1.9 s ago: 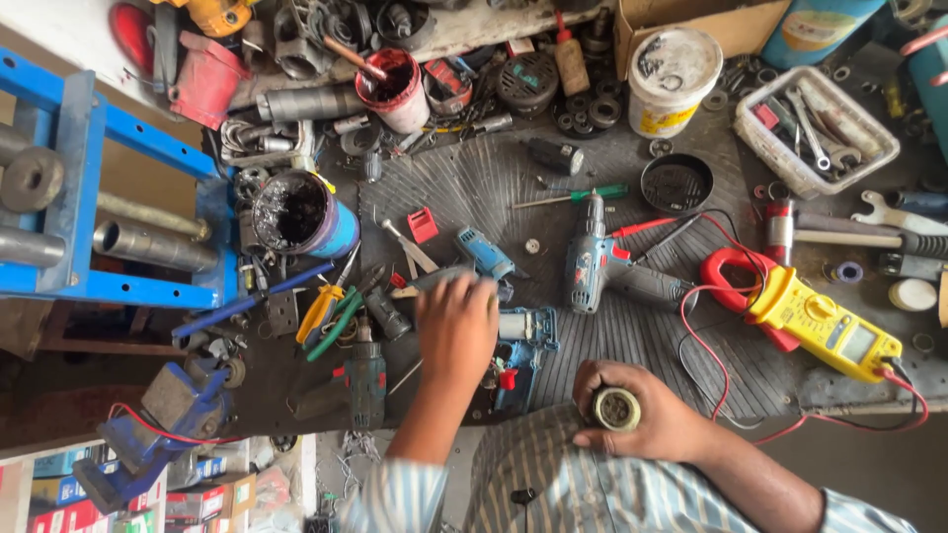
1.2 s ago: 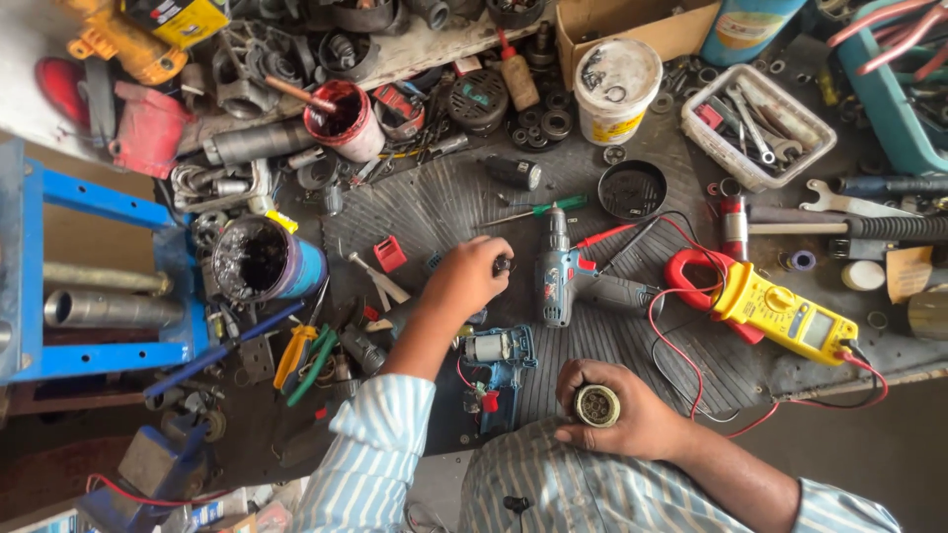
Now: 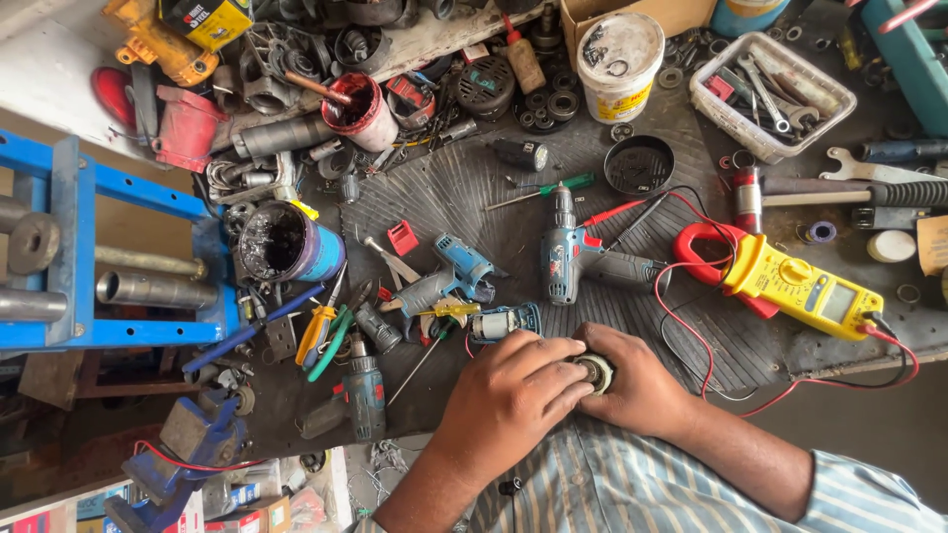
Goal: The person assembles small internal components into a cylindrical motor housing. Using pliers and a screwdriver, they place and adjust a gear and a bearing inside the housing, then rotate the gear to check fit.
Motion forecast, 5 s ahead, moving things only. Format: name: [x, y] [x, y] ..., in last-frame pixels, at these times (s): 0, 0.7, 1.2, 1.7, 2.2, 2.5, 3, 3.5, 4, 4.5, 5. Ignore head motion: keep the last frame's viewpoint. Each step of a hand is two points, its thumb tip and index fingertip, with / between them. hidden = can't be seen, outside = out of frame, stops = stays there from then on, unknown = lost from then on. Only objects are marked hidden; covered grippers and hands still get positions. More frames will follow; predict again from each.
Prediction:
cylindrical motor gear housing: [594, 373] [604, 381] [613, 369] [611, 369] [597, 371] [603, 371] [604, 369] [597, 374] [591, 383] stops
left hand: [583, 393]/[578, 371] [596, 401]/[583, 378] [601, 385]/[596, 365] [595, 365]/[576, 323] [605, 387]/[578, 340] [592, 385]/[584, 372] [589, 388]/[587, 367] [567, 398]/[573, 383] [565, 392]/[562, 388] [569, 411]/[559, 388] [565, 403]/[557, 399]
right hand: [576, 394]/[582, 359] [576, 397]/[580, 361] [579, 384]/[586, 352] [581, 375]/[590, 345] [577, 381]/[589, 350] [586, 384]/[587, 351] [578, 383]/[582, 349] [575, 391]/[572, 360] [577, 406]/[564, 371] [571, 416]/[552, 372] [569, 412]/[565, 380]

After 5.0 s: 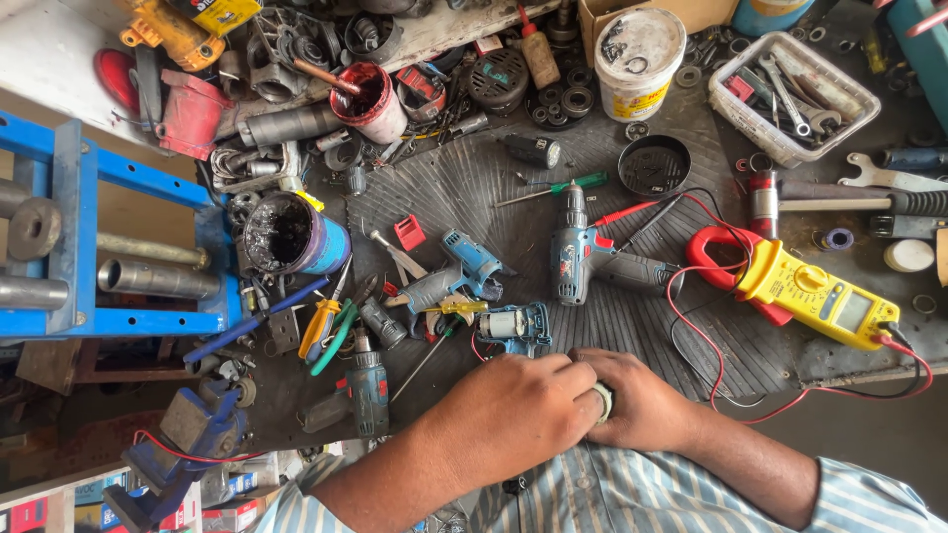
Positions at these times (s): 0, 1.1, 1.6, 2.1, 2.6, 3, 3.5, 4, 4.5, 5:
cylindrical motor gear housing: [600, 401] [591, 400] [579, 401] [546, 436] [587, 428] [587, 418] [562, 421] [599, 424] [597, 421] [601, 428]
yellow-handled needle-nose pliers: [320, 323] [320, 323] [320, 323] [320, 323] [320, 323] [320, 323] [301, 312] [294, 290] [497, 498] [528, 481]
left hand: [574, 418]/[566, 413] [566, 415]/[555, 406] [558, 417]/[545, 414] [515, 450]/[497, 446] [436, 422]/[439, 400] [315, 362]/[274, 329] [300, 339]/[273, 304] [285, 273]/[254, 276] outside/[444, 511] outside/[501, 487]
right hand: [576, 426]/[572, 393] [571, 424]/[563, 385] [558, 423]/[565, 388] [524, 449]/[538, 408] [540, 438]/[555, 424] [541, 429]/[556, 412] [510, 437]/[529, 419] [551, 448]/[571, 427] [574, 451]/[574, 417] [571, 458]/[578, 421]

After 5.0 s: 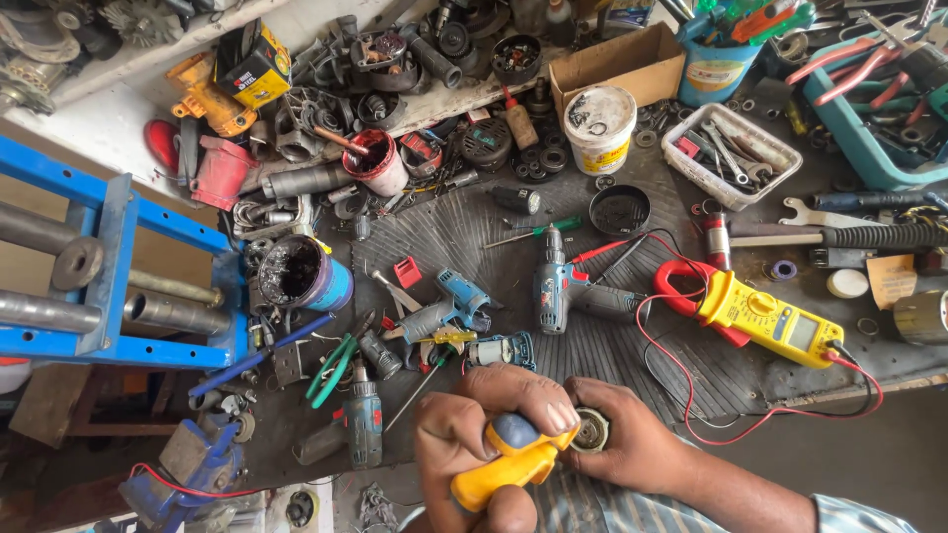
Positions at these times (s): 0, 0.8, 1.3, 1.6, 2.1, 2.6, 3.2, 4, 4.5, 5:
cylindrical motor gear housing: [590, 429] [582, 443] [565, 457] [565, 448] [565, 441] [563, 440] [566, 432] [565, 406] [565, 396] [568, 394]
yellow-handled needle-nose pliers: [515, 457] [499, 466] [496, 413] [478, 401] [454, 385] [444, 387] [454, 386] [511, 408] [526, 401] [496, 270]
left hand: [536, 487]/[483, 433] [514, 508]/[485, 402] [496, 440]/[514, 372] [448, 405]/[475, 350] [396, 378]/[429, 327] [374, 370]/[410, 330] [377, 380]/[415, 309] [533, 402]/[523, 377] [544, 390]/[543, 366] [500, 279]/[498, 262]
right hand: [563, 459]/[568, 423] [545, 466]/[526, 402] [535, 483]/[530, 438] [532, 475]/[528, 432] [528, 466]/[540, 433] [527, 469]/[537, 435] [529, 457]/[543, 426] [538, 429]/[543, 396] [535, 419]/[546, 387] [532, 418]/[550, 396]

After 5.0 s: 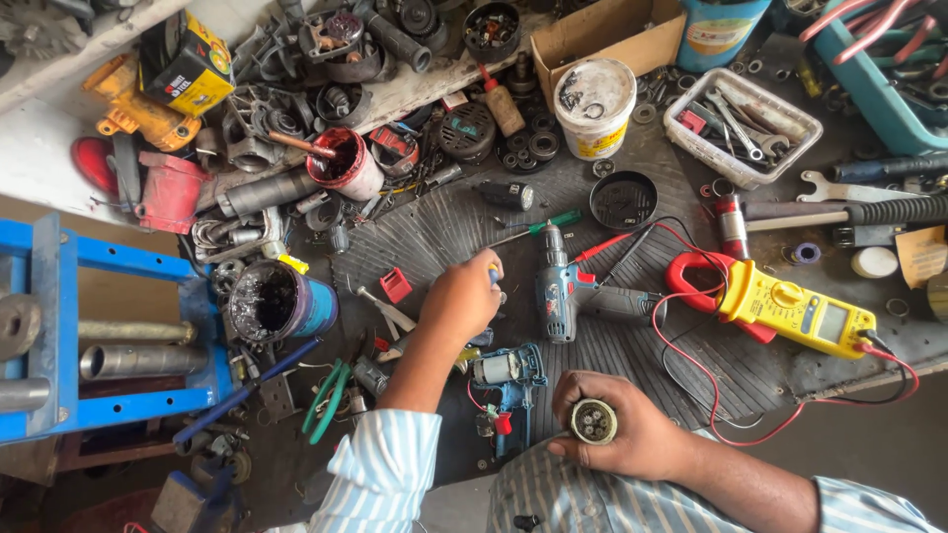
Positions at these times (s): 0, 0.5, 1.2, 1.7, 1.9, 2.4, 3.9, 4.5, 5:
cylindrical motor gear housing: [592, 422] [587, 421] [599, 422] [595, 427] [593, 430] [582, 426] [583, 453] stops
yellow-handled needle-nose pliers: [493, 275] [451, 320] [532, 490] [555, 518] [569, 520] [560, 518] [469, 449] [475, 454] [490, 520]
left hand: [499, 288]/[494, 269] [481, 310]/[461, 263] outside/[536, 488] outside/[563, 528] outside outside [439, 454]/[423, 387] [425, 464]/[412, 371] outside/[472, 458]
right hand: [555, 453]/[572, 426] [549, 446]/[565, 418] [558, 459]/[558, 417] [565, 455]/[561, 425] [562, 457]/[563, 424] [561, 468]/[561, 426] [547, 482]/[555, 449] [550, 478]/[560, 447] [565, 482]/[551, 441]

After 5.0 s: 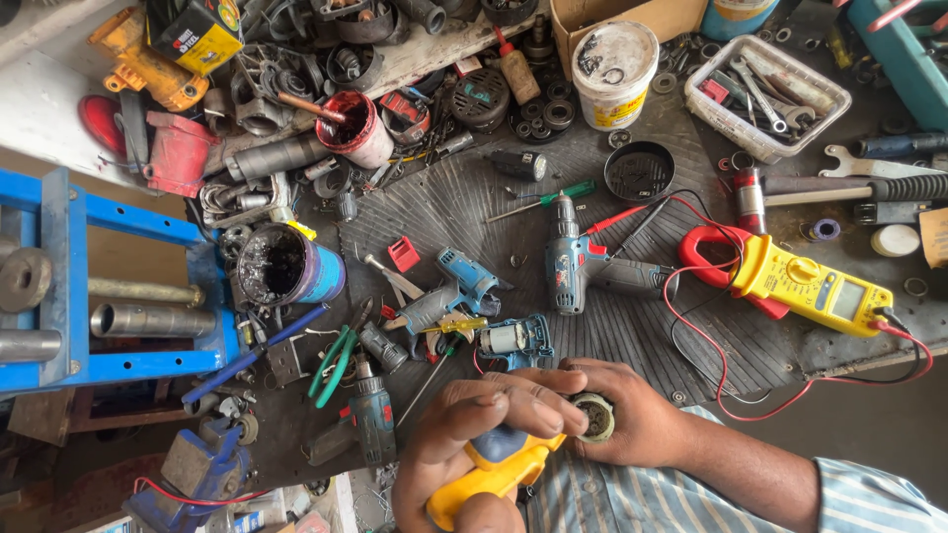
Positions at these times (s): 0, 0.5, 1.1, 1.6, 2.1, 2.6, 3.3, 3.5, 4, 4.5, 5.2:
cylindrical motor gear housing: [592, 417] [590, 415] [632, 421] [580, 475] [552, 486] [569, 486] outside [552, 513] [595, 451] [620, 421] [606, 418]
yellow-handled needle-nose pliers: [501, 466] [495, 471] [456, 329] [458, 374] stops
left hand: [507, 482]/[487, 397] [515, 496]/[521, 404] [493, 357]/[487, 321] [571, 462]/[570, 416] [532, 532]/[537, 444] [542, 516]/[552, 447] [515, 510]/[562, 450] [529, 498]/[560, 433] [565, 450]/[582, 388] [581, 425]/[595, 352] [587, 438]/[556, 390]
right hand: [571, 445]/[558, 405] [561, 451]/[565, 408] [584, 437]/[603, 414] [502, 500]/[499, 459] [484, 525]/[483, 444] outside/[542, 471] outside outside/[505, 512] [578, 498]/[558, 434] [614, 472]/[590, 405] [599, 454]/[583, 394]

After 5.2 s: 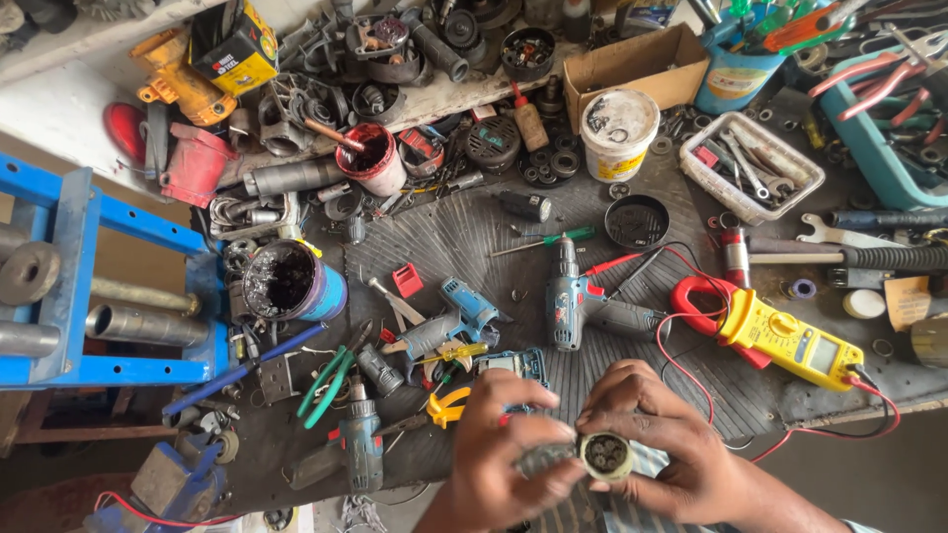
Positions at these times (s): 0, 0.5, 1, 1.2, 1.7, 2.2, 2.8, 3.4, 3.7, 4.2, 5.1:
cylindrical motor gear housing: [604, 455] [604, 451] hidden hidden hidden [588, 462] [587, 436] [595, 405] [596, 403] [592, 408] [582, 431]
yellow-handled needle-nose pliers: [446, 407] [446, 407] [446, 407] [446, 407] [446, 407] [446, 407] [446, 407] [446, 407] [446, 407] [459, 401] [462, 448]
green-handled pliers: [329, 381] [329, 381] [329, 381] [329, 381] [329, 381] [329, 381] [329, 381] [337, 361] [341, 350] [329, 375] [329, 375]
left hand: [586, 473]/[559, 424] [597, 463]/[580, 443] [589, 469]/[573, 457] [584, 475]/[572, 467] [584, 469]/[574, 454] [580, 470]/[571, 440] [444, 295]/[442, 273] [351, 323]/[344, 317] [342, 373]/[337, 371] [444, 419]/[426, 390] [488, 467]/[477, 412]
right hand: [596, 491]/[584, 430] [591, 475]/[578, 416] [597, 483]/[578, 430] [591, 492]/[590, 439] [593, 487]/[586, 436] [588, 487]/[578, 450] [584, 471]/[566, 425] [593, 438]/[575, 400] [593, 437]/[577, 397] [587, 443]/[572, 401] [576, 466]/[560, 420]

